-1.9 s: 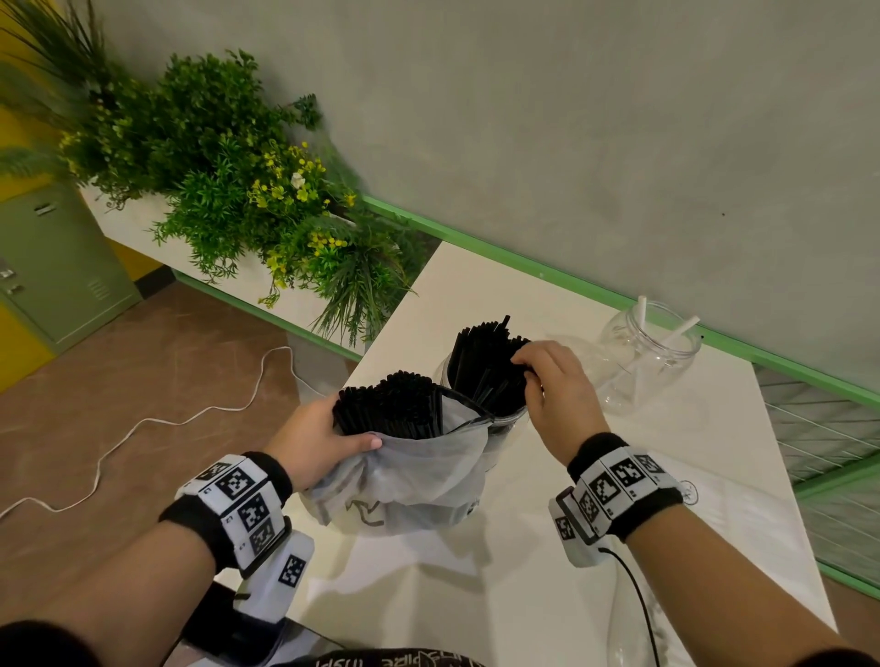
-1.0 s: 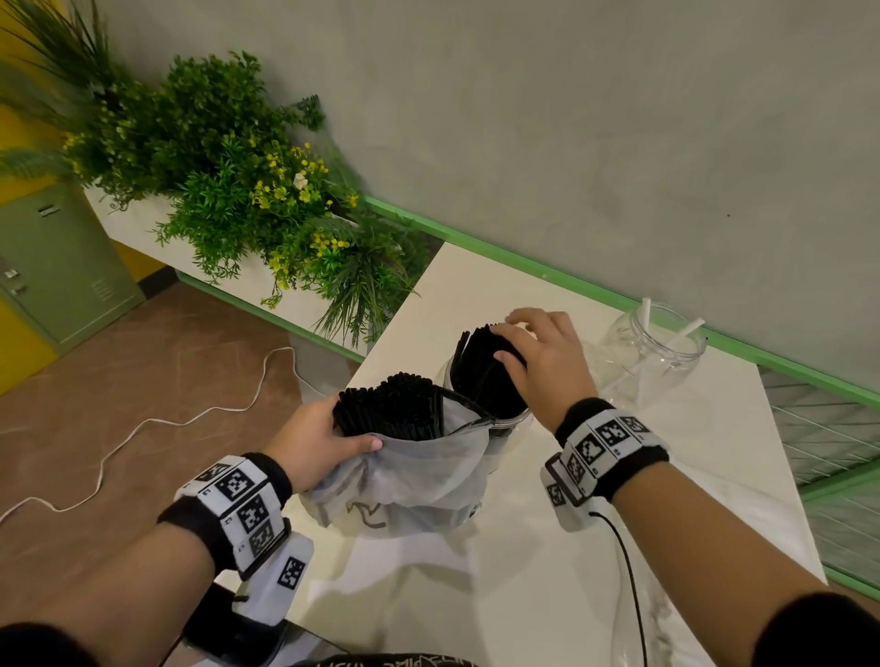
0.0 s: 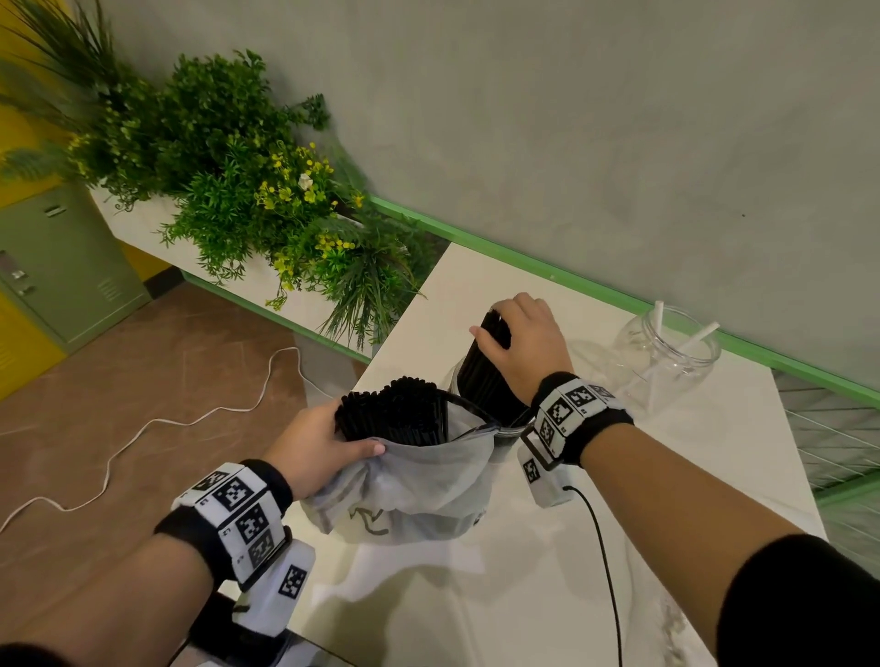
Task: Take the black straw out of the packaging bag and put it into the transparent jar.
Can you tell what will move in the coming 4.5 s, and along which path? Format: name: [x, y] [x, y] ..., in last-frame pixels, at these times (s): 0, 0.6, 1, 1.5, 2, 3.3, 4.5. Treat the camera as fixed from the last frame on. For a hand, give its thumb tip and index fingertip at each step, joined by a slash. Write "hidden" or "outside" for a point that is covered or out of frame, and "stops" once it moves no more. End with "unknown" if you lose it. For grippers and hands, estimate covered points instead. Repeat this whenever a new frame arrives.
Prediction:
translucent plastic packaging bag: [407, 481] [405, 482] [397, 495] [404, 516] [418, 513] [426, 487] [416, 488]
large bunch of black straws: [488, 370] [488, 380] [506, 380] stops
handful of black straws: hidden hidden hidden hidden [494, 428] [622, 313] [572, 340]
left hand: [384, 448]/[372, 414] [383, 447]/[371, 415] [386, 457]/[380, 425] [394, 476]/[395, 440] [399, 471]/[394, 435] [395, 444]/[393, 407] [387, 449]/[381, 414]
right hand: [476, 328]/[492, 317] [480, 332]/[484, 309] [426, 470]/[443, 407] [414, 487]/[431, 451] [461, 415]/[478, 411] [705, 221]/[755, 178] [613, 281]/[645, 246]

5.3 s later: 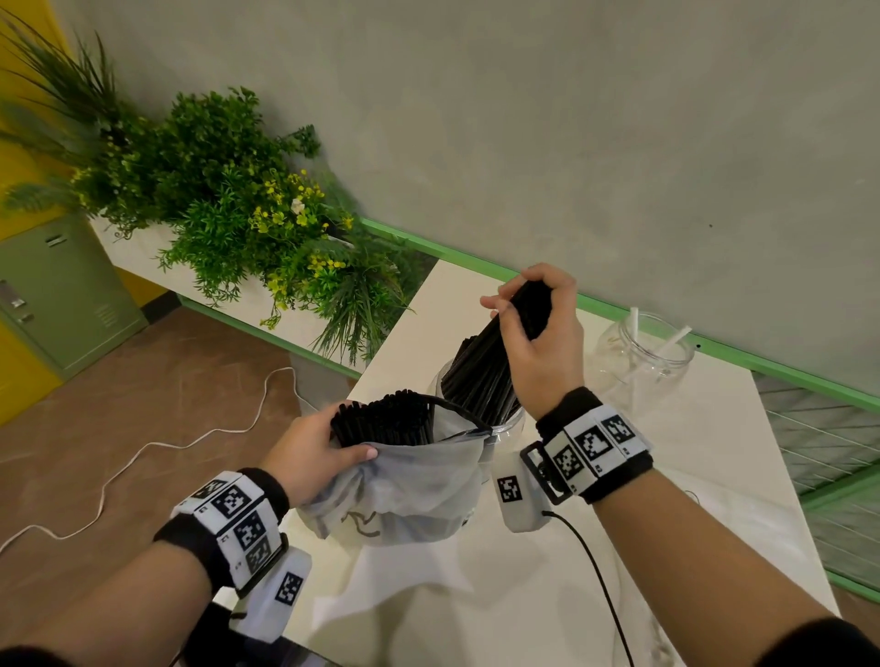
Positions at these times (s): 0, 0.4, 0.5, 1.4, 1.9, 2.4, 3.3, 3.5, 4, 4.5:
handful of black straws: [506, 344] [493, 379] [493, 383] hidden hidden hidden hidden hidden hidden hidden
right hand: [504, 301]/[522, 275] [477, 360]/[469, 356] [482, 357]/[470, 352] [472, 366]/[461, 359] [479, 339]/[448, 320] [492, 397]/[494, 367] [492, 376]/[482, 366] [460, 393]/[464, 347] [460, 339]/[465, 319] [469, 367]/[466, 331]

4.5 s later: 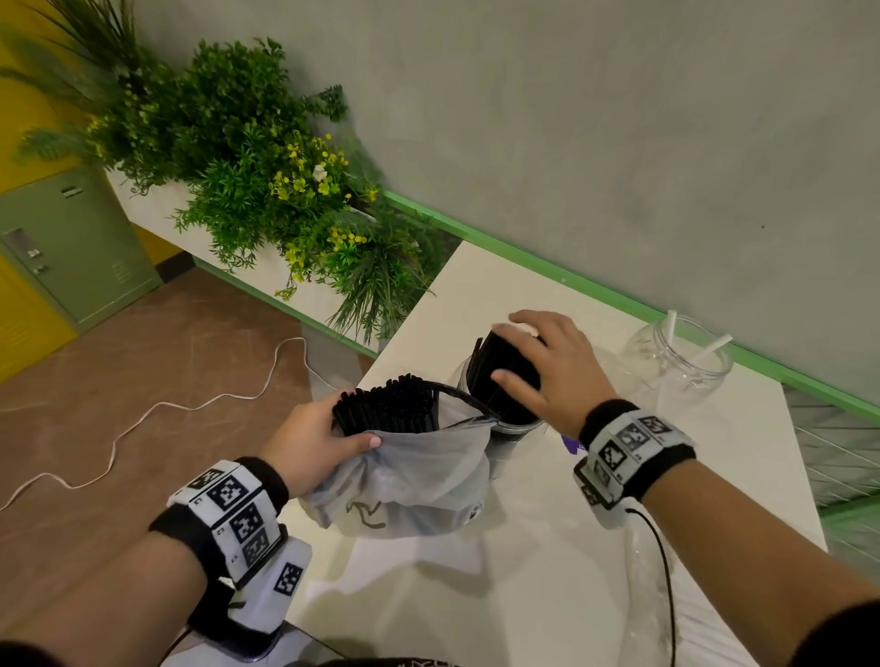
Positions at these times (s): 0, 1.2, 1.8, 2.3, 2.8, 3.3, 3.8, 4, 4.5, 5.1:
translucent plastic packaging bag: [404, 477] [412, 480] [415, 487] [410, 507] [424, 501] [432, 493] [437, 485] [442, 481] [429, 480] [421, 483]
large bunch of black straws: [498, 374] [505, 381] [517, 392] stops
handful of black straws: hidden hidden hidden hidden [492, 432] [520, 392] [554, 345] [592, 319] [618, 326] [587, 359]
left hand: [378, 439]/[370, 408] [388, 442]/[384, 414] [393, 444]/[388, 415] [407, 463]/[412, 426] [414, 462]/[417, 425] [417, 453]/[418, 419] [417, 440]/[417, 406] [417, 436]/[414, 405] [399, 443]/[405, 411] [388, 449]/[395, 414]
right hand: [499, 366]/[497, 326] [489, 355]/[490, 316] [479, 405]/[469, 404] [432, 487]/[446, 419] [449, 440]/[471, 427] [513, 363]/[519, 345] [577, 271]/[591, 220] [649, 234]/[681, 180] [711, 249]/[761, 211] [642, 304]/[686, 270]

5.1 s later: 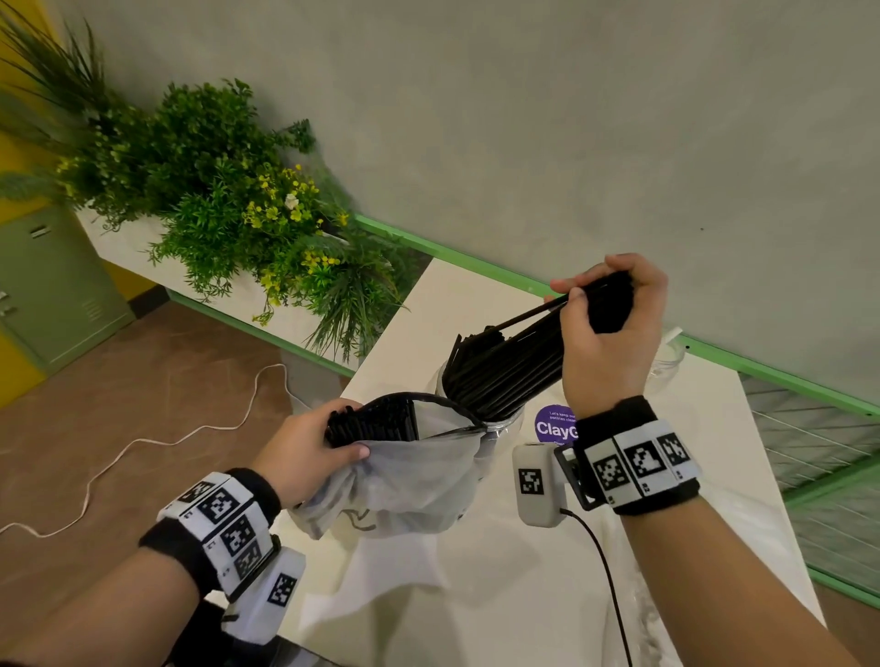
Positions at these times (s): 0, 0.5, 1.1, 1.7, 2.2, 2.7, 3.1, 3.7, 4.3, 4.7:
handful of black straws: [536, 347] [509, 348] [503, 365] hidden hidden hidden hidden hidden hidden hidden
right hand: [579, 295]/[608, 261] [520, 308]/[532, 276] [495, 330]/[496, 314] [505, 345]/[499, 338] [455, 352]/[454, 334] [508, 336]/[509, 308] [496, 380]/[512, 379] [499, 366]/[516, 349] [484, 344]/[482, 329] [483, 370]/[494, 317]

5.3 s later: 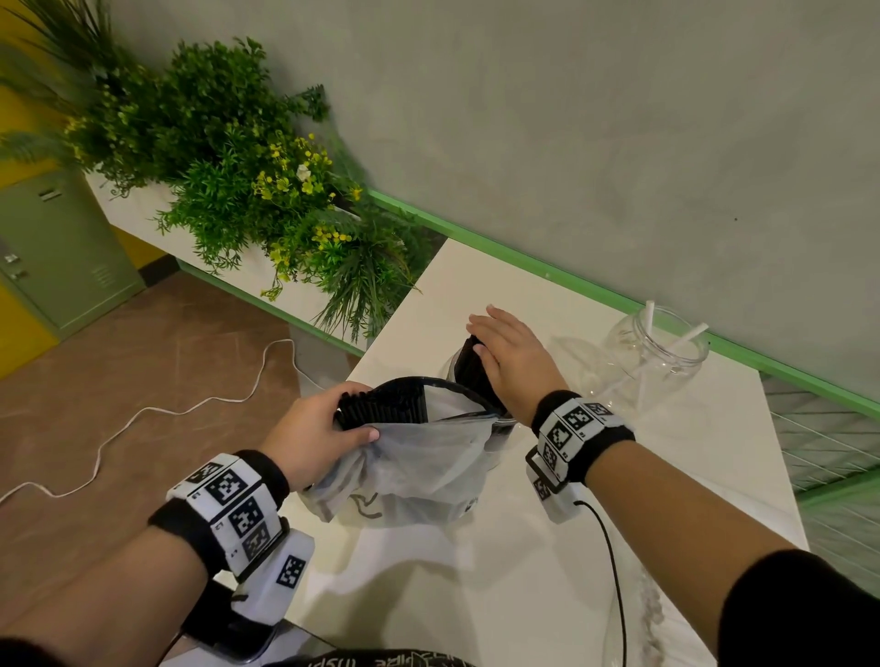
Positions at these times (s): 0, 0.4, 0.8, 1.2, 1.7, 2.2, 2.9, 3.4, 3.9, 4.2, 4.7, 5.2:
translucent plastic packaging bag: [407, 463] [406, 463] [403, 461] [404, 460] [403, 459] [405, 461] [395, 498] [398, 498] [416, 481] [419, 476] [417, 472] [411, 465]
large bunch of black straws: [472, 369] [477, 363] [489, 363] [491, 364] [493, 363] [493, 365] [508, 363] stops
handful of black straws: hidden hidden hidden hidden hidden hidden hidden [438, 425] [534, 348] [588, 301] [550, 331] [528, 356]
small bunch of black straws: hidden hidden hidden hidden hidden hidden hidden [373, 435] [387, 419] [387, 417] [386, 414] [378, 409]
left hand: [376, 433]/[378, 398] [375, 430]/[377, 396] [372, 430]/[374, 395] [374, 429]/[375, 395] [374, 430]/[377, 396] [376, 432]/[378, 398] [390, 455]/[396, 417] [390, 459]/[394, 422] [394, 440]/[397, 407] [393, 440]/[396, 407] [392, 438]/[395, 403] [384, 434]/[387, 400]
right hand: [477, 344]/[470, 329] [454, 354]/[472, 304] [465, 330]/[482, 316] [474, 327]/[484, 323] [500, 329]/[495, 305] [485, 343]/[485, 321] [405, 474]/[418, 407] [407, 441]/[423, 431] [557, 284]/[560, 273] [639, 225]/[656, 211] [561, 285]/[579, 273] [537, 306]/[559, 274]

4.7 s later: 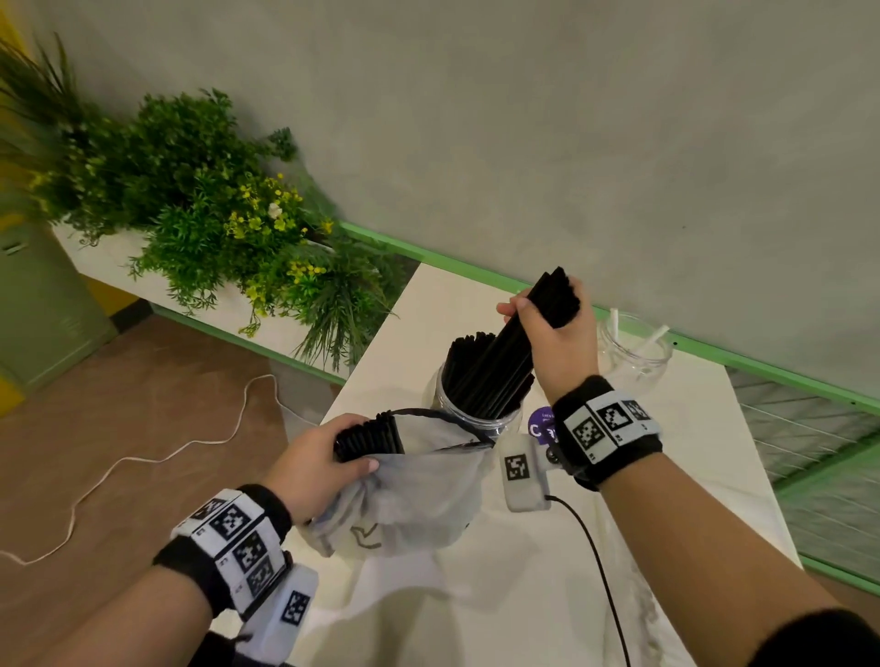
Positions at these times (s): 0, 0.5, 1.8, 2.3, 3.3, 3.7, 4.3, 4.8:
translucent plastic packaging bag: [403, 492] [396, 486] [396, 485] [395, 487] [396, 486] [398, 487] [394, 483] [385, 505]
handful of black straws: [517, 344] [500, 370] hidden hidden hidden hidden hidden hidden
small bunch of black straws: [369, 437] [360, 434] [361, 434] [361, 435] [363, 436] [364, 436] [359, 434] [392, 432]
left hand: [375, 461]/[377, 426] [368, 458]/[368, 424] [369, 457]/[371, 423] [369, 459]/[369, 424] [372, 459]/[370, 425] [374, 459]/[372, 426] [369, 454]/[367, 424] [382, 481]/[383, 410]
right hand: [523, 300]/[538, 288] [503, 322]/[521, 290] [550, 335]/[553, 310] [514, 343]/[522, 310] [457, 381]/[450, 356] [456, 391]/[446, 349] [444, 357]/[457, 334] [385, 487]/[408, 406]

